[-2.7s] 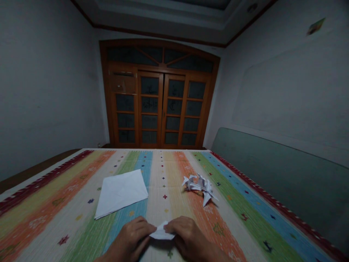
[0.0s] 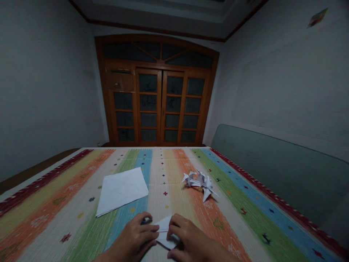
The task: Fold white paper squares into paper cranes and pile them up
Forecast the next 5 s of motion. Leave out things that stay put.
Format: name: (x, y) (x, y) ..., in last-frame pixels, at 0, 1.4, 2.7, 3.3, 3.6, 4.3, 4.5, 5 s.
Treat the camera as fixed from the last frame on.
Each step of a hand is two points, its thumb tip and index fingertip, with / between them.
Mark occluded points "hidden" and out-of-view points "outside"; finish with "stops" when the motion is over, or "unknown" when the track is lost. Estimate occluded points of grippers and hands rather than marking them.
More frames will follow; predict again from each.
white folded paper crane: (165, 231) (167, 229) (163, 219) (162, 219) (162, 219) (164, 222) (163, 222) (161, 223)
left hand: (155, 238)/(161, 238) (156, 236)/(160, 236) (152, 223)/(156, 225) (151, 223)/(152, 223) (150, 222)/(151, 218) (152, 222)/(152, 223) (150, 221)/(153, 225) (150, 226)/(153, 227)
right hand: (171, 261)/(167, 244) (172, 237)/(165, 217) (169, 223)/(167, 220) (167, 216)/(163, 209) (167, 213)/(164, 211) (171, 216)/(165, 218) (169, 219)/(165, 220) (166, 233)/(162, 223)

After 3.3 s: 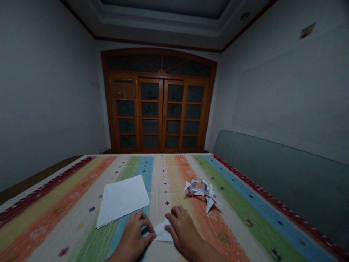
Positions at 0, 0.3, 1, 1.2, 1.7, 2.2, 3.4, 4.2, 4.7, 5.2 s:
left hand: (152, 235)/(153, 235) (152, 234)/(153, 230) (153, 235)/(153, 236) (152, 233)/(155, 237) (151, 239)/(154, 240) (153, 239)/(155, 245) (152, 234)/(153, 235) (145, 245)/(162, 236) (155, 240)/(164, 239) (154, 238)/(163, 238)
right hand: (169, 227)/(165, 220) (169, 224)/(166, 222) (173, 228)/(167, 230) (171, 231)/(167, 232) (168, 246)/(164, 236) (169, 235)/(166, 236) (172, 233)/(168, 229) (166, 236)/(167, 239) (166, 239)/(161, 233) (169, 237)/(163, 238)

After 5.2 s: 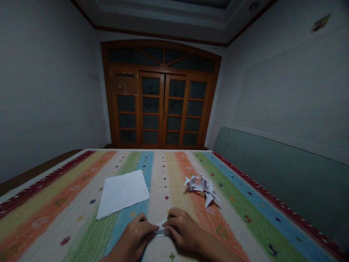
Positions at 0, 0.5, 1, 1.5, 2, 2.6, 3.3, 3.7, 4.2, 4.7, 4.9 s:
white folded paper crane: (162, 229) (161, 229) (161, 229) (164, 229) (163, 228) (163, 222) (159, 229) (159, 230) (157, 231) (157, 228) (158, 225)
left hand: (153, 230)/(162, 231) (154, 235)/(158, 239) (155, 235)/(158, 242) (154, 233)/(163, 234) (153, 237)/(164, 234) (152, 239)/(165, 235) (153, 229)/(157, 228) (152, 234)/(158, 213) (151, 230)/(153, 202) (153, 235)/(155, 220) (153, 232)/(156, 217)
right hand: (167, 230)/(162, 231) (167, 234)/(166, 235) (168, 234)/(164, 235) (166, 222)/(161, 224) (167, 225)/(164, 226) (166, 230)/(162, 230) (163, 234)/(160, 236) (162, 232)/(162, 234) (164, 232)/(163, 225) (164, 232)/(163, 217) (162, 230)/(161, 216)

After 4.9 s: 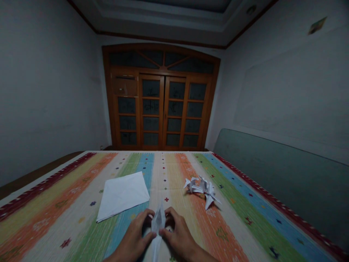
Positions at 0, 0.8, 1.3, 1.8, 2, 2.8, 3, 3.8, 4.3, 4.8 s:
white folded paper crane: (158, 227) (160, 230) (160, 229) (161, 223) (159, 223) (162, 227) (160, 229) (159, 240) (159, 245) (159, 241)
left hand: (153, 234)/(156, 219) (153, 231)/(156, 229) (154, 233)/(157, 235) (158, 231)/(157, 224) (156, 231)/(157, 226) (158, 235)/(160, 234) (158, 238)/(157, 237) (154, 243)/(152, 246) (148, 243)/(153, 248) (154, 237)/(157, 244)
right hand: (162, 233)/(161, 219) (166, 228)/(159, 228) (163, 228)/(160, 232) (165, 223)/(167, 217) (163, 230)/(161, 232) (168, 232)/(162, 236) (167, 236)/(161, 239) (161, 241)/(159, 243) (163, 246)/(166, 241) (164, 244)/(166, 241)

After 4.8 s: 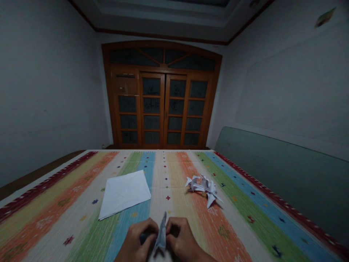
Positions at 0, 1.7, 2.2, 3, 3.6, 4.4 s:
white folded paper crane: (161, 239) (162, 233) (161, 232) (159, 230) (160, 226) (163, 239)
left hand: (156, 234)/(159, 242) (159, 243)/(161, 221) (163, 242)/(161, 223) (161, 240)/(158, 220) (160, 234)/(158, 219) (158, 239)/(161, 230)
right hand: (166, 241)/(168, 239) (166, 230)/(167, 215) (170, 235)/(166, 234) (166, 227)/(163, 229) (167, 222)/(168, 210) (168, 225)/(169, 218)

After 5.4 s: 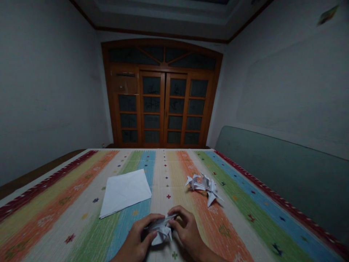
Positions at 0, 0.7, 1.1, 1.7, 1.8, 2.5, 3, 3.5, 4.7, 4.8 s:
white folded paper crane: (162, 229) (162, 238) (162, 238) (162, 230) (162, 232) (163, 232) (159, 222) (163, 220) (198, 191) (200, 189)
left hand: (157, 232)/(161, 219) (160, 239)/(164, 234) (161, 241)/(164, 233) (158, 234)/(164, 222) (157, 235)/(165, 223) (158, 234)/(162, 224) (159, 226)/(157, 218) (162, 231)/(157, 211) (159, 229)/(158, 229) (159, 229)/(158, 229)
right hand: (168, 219)/(168, 217) (167, 223)/(166, 228) (167, 225)/(168, 221) (164, 224)/(165, 220) (164, 223)/(165, 220) (164, 223)/(166, 221) (167, 219)/(169, 207) (163, 225)/(166, 205) unknown

